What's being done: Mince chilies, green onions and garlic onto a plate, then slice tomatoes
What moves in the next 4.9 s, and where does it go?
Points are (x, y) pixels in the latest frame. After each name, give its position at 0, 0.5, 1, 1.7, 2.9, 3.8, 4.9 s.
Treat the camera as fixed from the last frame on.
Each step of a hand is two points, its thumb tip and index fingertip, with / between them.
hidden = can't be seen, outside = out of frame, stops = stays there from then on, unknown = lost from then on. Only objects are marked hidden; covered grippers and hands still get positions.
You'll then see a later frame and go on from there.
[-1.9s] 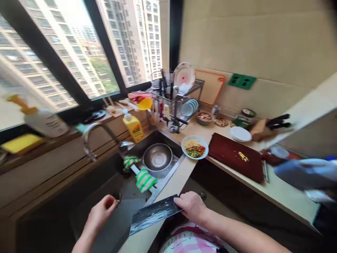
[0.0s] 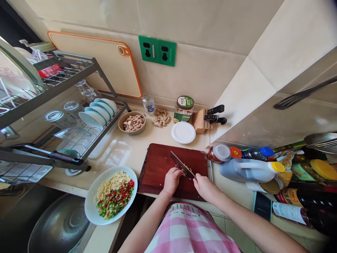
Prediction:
steel cleaver with black handle: (183, 166) (181, 167) (182, 167) (182, 168) (189, 166) (182, 190) (186, 167)
left hand: (182, 172)/(184, 174) (181, 173)/(184, 174) (180, 174)/(184, 175) (179, 174)/(183, 175) (170, 169)/(172, 165) (179, 162)/(182, 163) (184, 174)/(186, 173)
right hand: (194, 181)/(195, 184) (194, 180)/(195, 182) (192, 181)/(193, 183) (192, 182)/(192, 184) (198, 183)/(198, 186) (203, 212)/(197, 207) (198, 183)/(196, 183)

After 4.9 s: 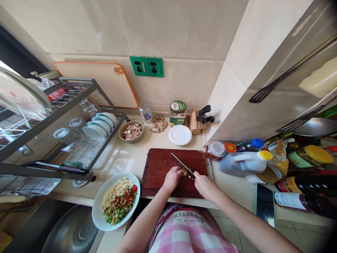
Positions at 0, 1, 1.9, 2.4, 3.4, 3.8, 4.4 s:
steel cleaver with black handle: (184, 167) (181, 165) (179, 166) (178, 165) (191, 165) (192, 165) (187, 174)
left hand: (183, 174)/(185, 173) (181, 176)/(183, 174) (180, 174)/(181, 176) (177, 175)/(179, 177) (176, 174)/(176, 173) (178, 170)/(178, 170) (168, 173)/(173, 169)
right hand: (196, 181)/(194, 181) (192, 179)/(192, 179) (189, 180)/(189, 180) (188, 180)/(188, 180) (196, 179)/(195, 183) (201, 180)/(201, 183) (199, 172)/(198, 172)

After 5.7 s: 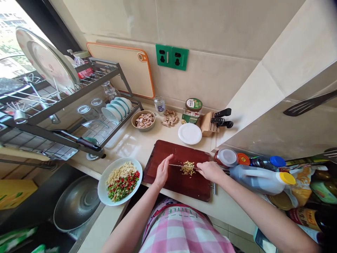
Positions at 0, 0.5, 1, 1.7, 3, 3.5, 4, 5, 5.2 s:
steel cleaver with black handle: (186, 167) (194, 163) (190, 170) (191, 169) (205, 168) (209, 191) (193, 180) (142, 193) (126, 197)
yellow ginger pieces: (188, 168) (188, 168) (188, 168) (188, 168) (188, 168) (188, 168) (188, 169) (128, 189) (112, 194)
left hand: (169, 160)/(174, 156) (183, 145)/(188, 145) (183, 147)/(188, 150) (159, 169)/(160, 165) (170, 200)/(173, 197) (181, 171)/(187, 159) (185, 175)/(189, 163) (136, 195)/(132, 180) (125, 196)/(122, 183)
right hand: (197, 169)/(200, 169) (203, 174)/(203, 176) (198, 180)/(198, 184) (203, 182)/(205, 187) (214, 189)/(215, 188) (213, 206)/(214, 214) (194, 190)/(194, 198) (147, 204)/(155, 208) (130, 211)/(138, 212)

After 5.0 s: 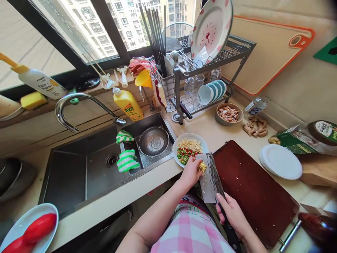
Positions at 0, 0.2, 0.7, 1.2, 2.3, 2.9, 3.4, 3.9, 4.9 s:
steel cleaver with black handle: (210, 179) (199, 171) (190, 165) (196, 165) (214, 177) (212, 166) (210, 167) (207, 161) (214, 171)
yellow ginger pieces: (202, 167) (190, 160) (182, 154) (187, 155) hidden hidden (185, 155) stops
left hand: (200, 174)/(203, 161) (191, 167)/(193, 155) (183, 158)/(186, 153) (185, 158)/(187, 157) (191, 157)/(192, 157) (191, 157)/(192, 156) (194, 148)/(197, 144) (190, 145)/(191, 144) (188, 143)/(190, 144)
right hand: (215, 193)/(217, 202) (203, 186)/(206, 192) (194, 184)/(194, 188) (199, 184)/(198, 186) (224, 193)/(222, 197) (223, 182)/(225, 188) (217, 182)/(218, 186) (211, 176)/(210, 179) (220, 187)/(218, 191)

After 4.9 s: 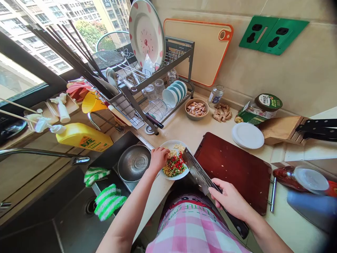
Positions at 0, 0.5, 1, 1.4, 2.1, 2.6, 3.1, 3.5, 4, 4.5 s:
steel cleaver with black handle: (199, 173) (194, 169) (192, 164) (182, 162) (200, 174) (194, 166) (201, 174) (220, 173) (231, 179) (182, 173)
left hand: (168, 153)/(171, 152) (175, 156)/(177, 156) (168, 153)/(171, 152) (164, 149)/(168, 148) (172, 153)/(173, 155) (169, 164)/(172, 163) (168, 162)/(171, 159) (167, 160)/(169, 157) (152, 168)/(153, 163) (147, 174)/(149, 169)
right hand: (208, 188)/(209, 192) (204, 182)/(203, 186) (201, 178)/(199, 181) (190, 175)/(191, 179) (218, 191)/(219, 196) (209, 179)/(212, 183) (215, 190)/(213, 191) (232, 196)/(232, 200) (241, 201)/(241, 204) (195, 189)/(200, 192)

